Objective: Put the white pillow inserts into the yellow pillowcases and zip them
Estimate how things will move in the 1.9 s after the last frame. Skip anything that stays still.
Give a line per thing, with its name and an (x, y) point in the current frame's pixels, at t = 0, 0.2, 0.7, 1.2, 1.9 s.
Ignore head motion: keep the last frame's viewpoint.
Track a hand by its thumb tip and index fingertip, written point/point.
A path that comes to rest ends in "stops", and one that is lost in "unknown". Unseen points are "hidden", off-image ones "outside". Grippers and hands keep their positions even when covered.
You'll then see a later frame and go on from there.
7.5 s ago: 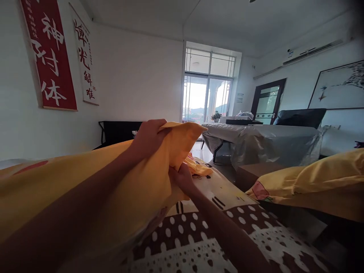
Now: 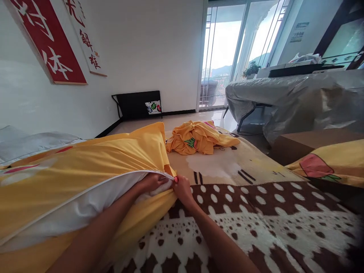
white pillow insert: (85, 206) (91, 206) stops
left hand: (167, 180)/(170, 181) (169, 188)/(173, 189) (170, 184)/(178, 182) (171, 191)/(179, 192) (174, 185)/(177, 187)

